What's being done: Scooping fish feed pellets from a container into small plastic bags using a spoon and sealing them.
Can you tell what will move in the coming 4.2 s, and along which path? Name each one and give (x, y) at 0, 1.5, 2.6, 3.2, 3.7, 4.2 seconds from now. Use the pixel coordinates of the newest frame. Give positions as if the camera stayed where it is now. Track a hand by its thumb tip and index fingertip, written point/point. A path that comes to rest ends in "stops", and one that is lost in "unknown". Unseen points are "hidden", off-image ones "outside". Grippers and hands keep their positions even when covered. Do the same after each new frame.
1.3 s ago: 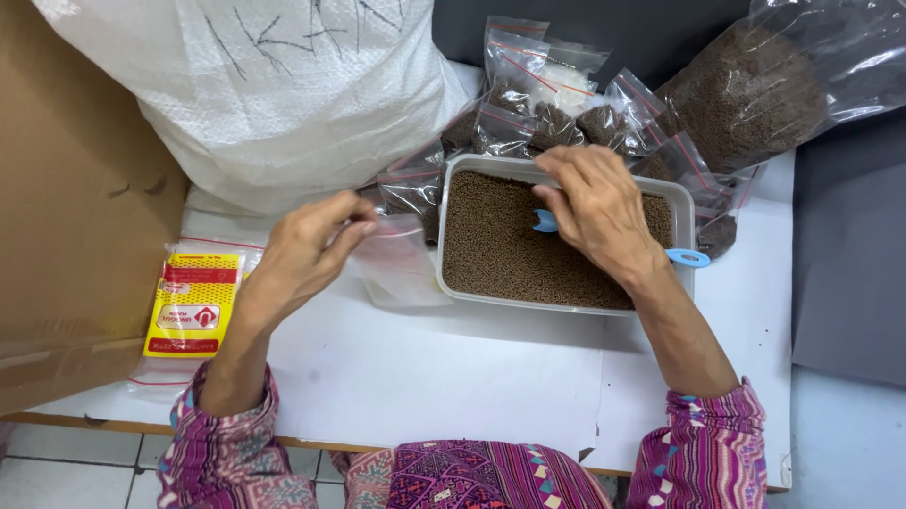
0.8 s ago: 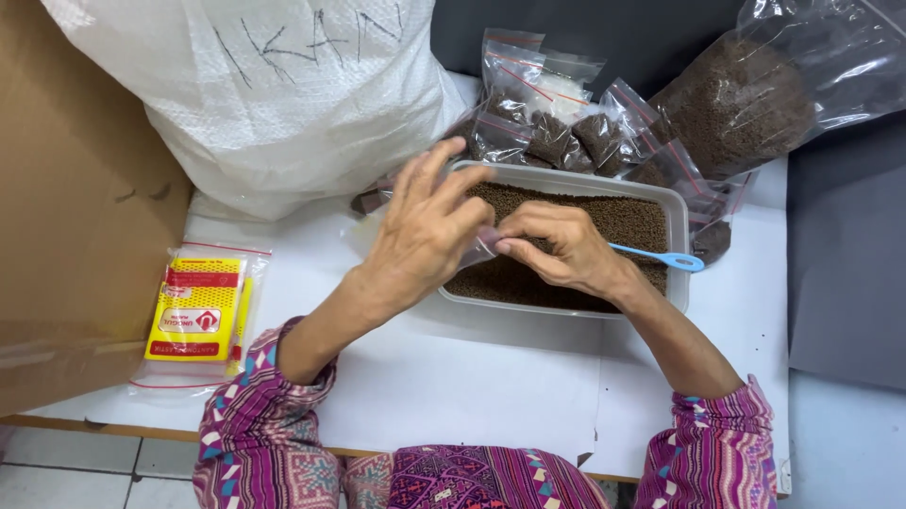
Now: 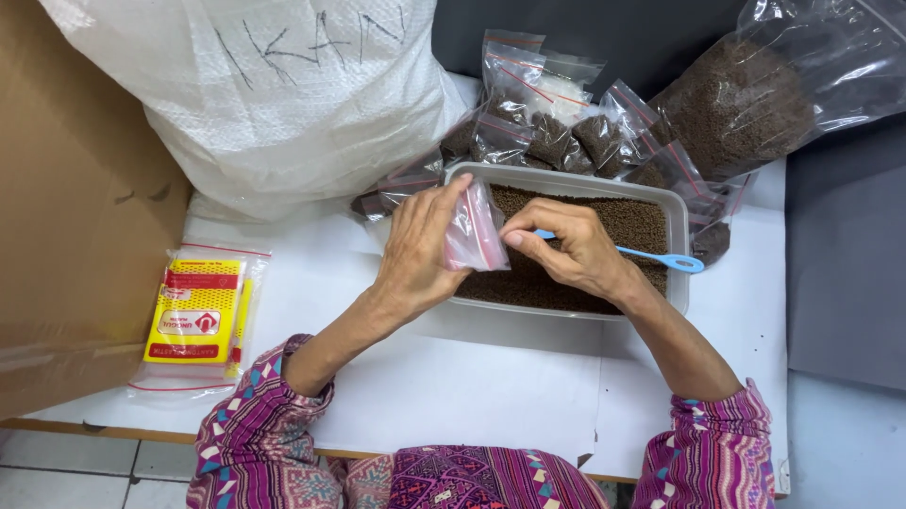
stack of empty zip bags: (470, 233) (474, 243) (472, 247) (394, 246) (318, 278) (318, 278)
small clear zip bag: hidden hidden (509, 228) (500, 207) (495, 221) (494, 227)
left hand: (472, 263)/(467, 174) (488, 274)/(478, 190) (490, 281)/(478, 192) (417, 280)/(387, 195) (440, 238)/(430, 188) (468, 214)/(474, 227)
right hand: (509, 230)/(500, 238) (498, 245)/(493, 241) (517, 229)/(509, 229) (548, 193)/(538, 194) (532, 207)/(530, 200) (526, 211)/(528, 206)

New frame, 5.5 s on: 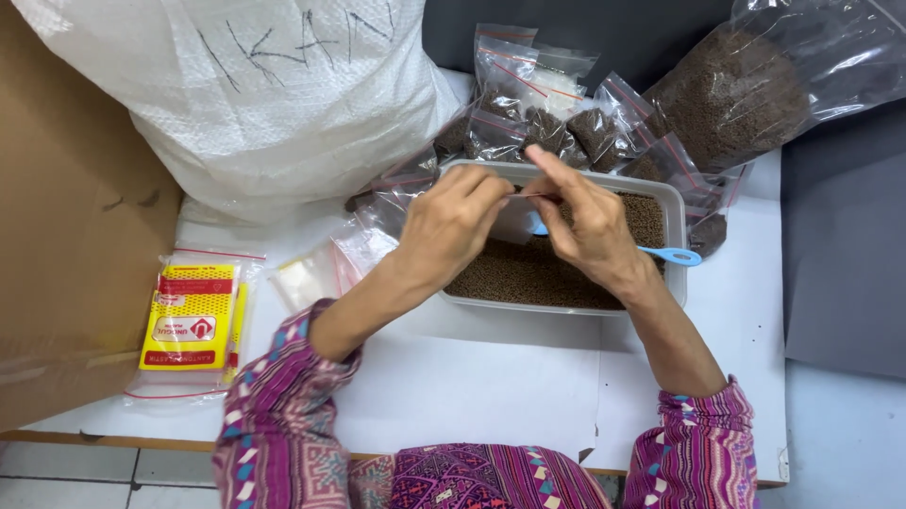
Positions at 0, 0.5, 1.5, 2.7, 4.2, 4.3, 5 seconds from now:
small clear zip bag: (515, 216) (590, 154) (593, 162) (591, 154) (618, 139) (616, 138) (610, 141)
left hand: (501, 198)/(509, 192) (565, 145)/(580, 147) (578, 153)/(578, 148) (570, 144)/(567, 139) (586, 154)/(585, 151) (586, 155)/(585, 154) (593, 158)/(587, 162)
right hand: (538, 191)/(532, 141) (613, 146)/(614, 92) (630, 153)/(618, 123) (625, 148)/(617, 125) (608, 164)/(615, 149) (604, 165)/(609, 150) (613, 163)/(605, 162)

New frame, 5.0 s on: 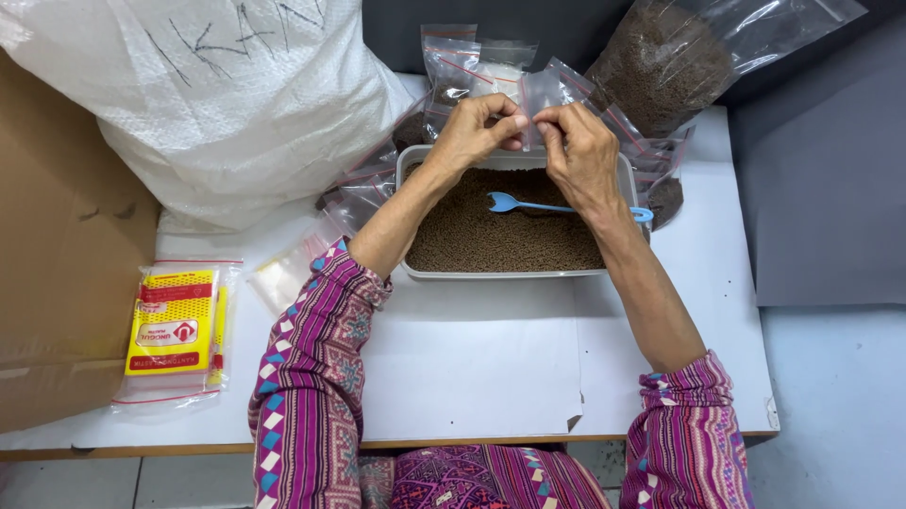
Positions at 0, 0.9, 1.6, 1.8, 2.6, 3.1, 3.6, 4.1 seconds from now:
small clear zip bag: (541, 102) (523, 106) (527, 115) (537, 116) (528, 107) (547, 97) (552, 98) (541, 109)
left hand: (529, 120)/(526, 126) (529, 120)/(535, 119) (529, 124)/(531, 127) (525, 130)/(526, 134) (516, 126)/(516, 129) (524, 135)/(523, 136) (517, 135)/(520, 135) (537, 147)/(536, 95)
right hand: (547, 121)/(539, 121) (539, 123)/(537, 126) (541, 122)/(541, 127) (558, 112)/(558, 119) (535, 125)/(539, 120) (545, 113)/(541, 114) (569, 117)/(540, 114) (565, 122)/(538, 100)

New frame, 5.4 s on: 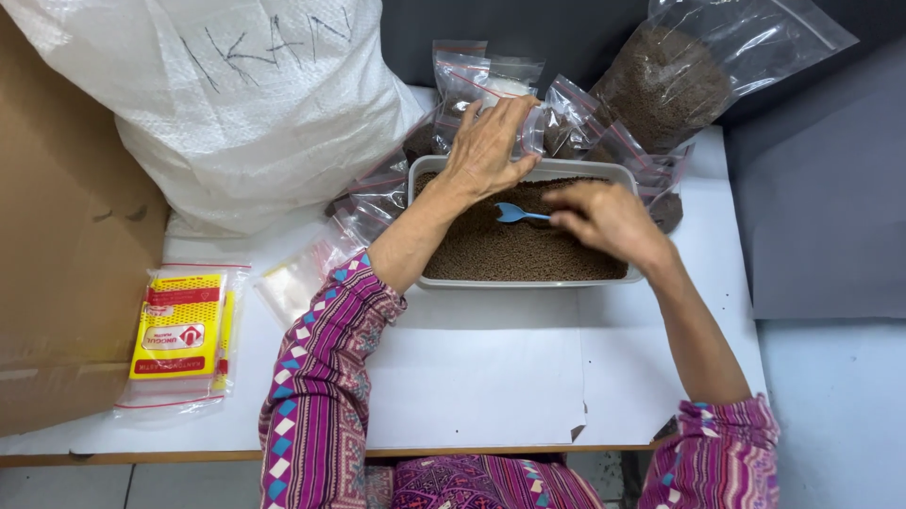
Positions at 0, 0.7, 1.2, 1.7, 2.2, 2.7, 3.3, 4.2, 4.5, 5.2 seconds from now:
blue plastic spoon: (563, 219) (557, 225) (629, 180) (629, 150) (665, 163) (542, 244) (570, 225) (652, 173) (640, 143) (676, 187)
left hand: (531, 159)/(538, 104) (533, 166)/(542, 114) (538, 164)/(541, 114) (539, 168)/(541, 118) (537, 168)/(537, 118) (537, 166)/(538, 113) (537, 167)/(538, 117) (536, 169)/(535, 123) (536, 169)/(535, 120) (537, 166)/(537, 115)
right hand: (554, 216)/(546, 201) (530, 231)/(515, 229) (618, 190)/(605, 171) (606, 146)/(591, 136) (641, 151)/(619, 148) (517, 253)/(497, 250) (554, 232)/(537, 224) (638, 178)/(626, 160) (617, 142)/(605, 133) (650, 199)/(643, 197)

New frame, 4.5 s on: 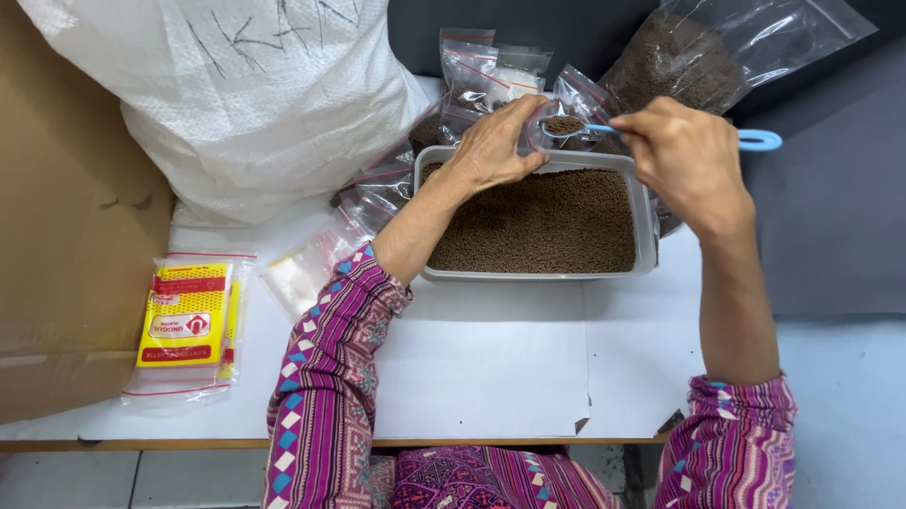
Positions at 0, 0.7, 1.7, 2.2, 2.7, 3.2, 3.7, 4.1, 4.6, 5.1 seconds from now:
blue plastic spoon: (651, 133) (686, 179) (593, 219) (616, 205) (659, 149) (639, 128) (671, 202) (636, 192) (584, 220) (611, 208)
right hand: (628, 132)/(615, 123) (660, 191)/(653, 189) (576, 225)/(558, 221) (606, 211)/(592, 200) (641, 152)/(628, 136) (612, 140)/(595, 127) (643, 218)/(648, 227) (616, 196)/(592, 190) (565, 227)/(552, 221) (601, 214)/(584, 202)

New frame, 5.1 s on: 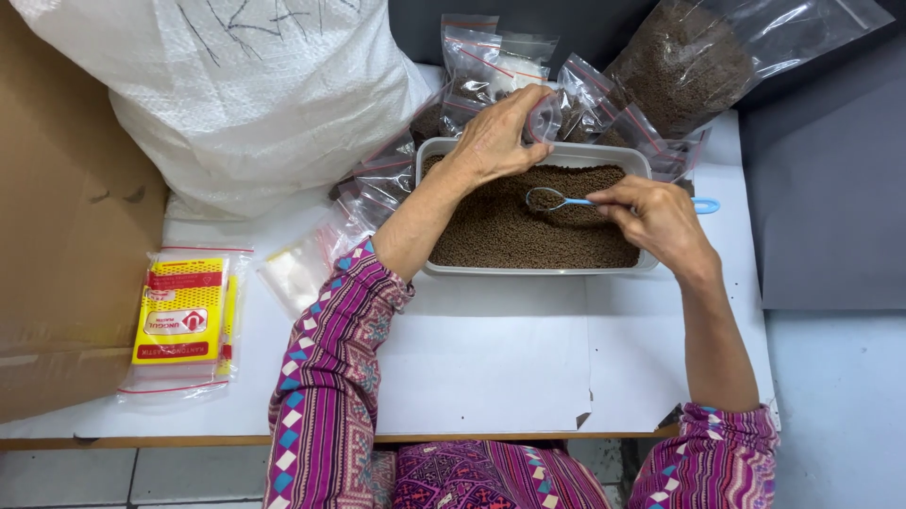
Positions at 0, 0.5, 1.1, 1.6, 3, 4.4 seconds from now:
blue plastic spoon: (617, 202) (656, 158) (644, 126) (596, 211) (653, 128) (598, 207)
right hand: (608, 208)/(590, 196) (641, 164)/(631, 146) (617, 122)/(594, 115) (575, 216)/(561, 210) (631, 127)/(616, 117) (587, 213)/(568, 203)

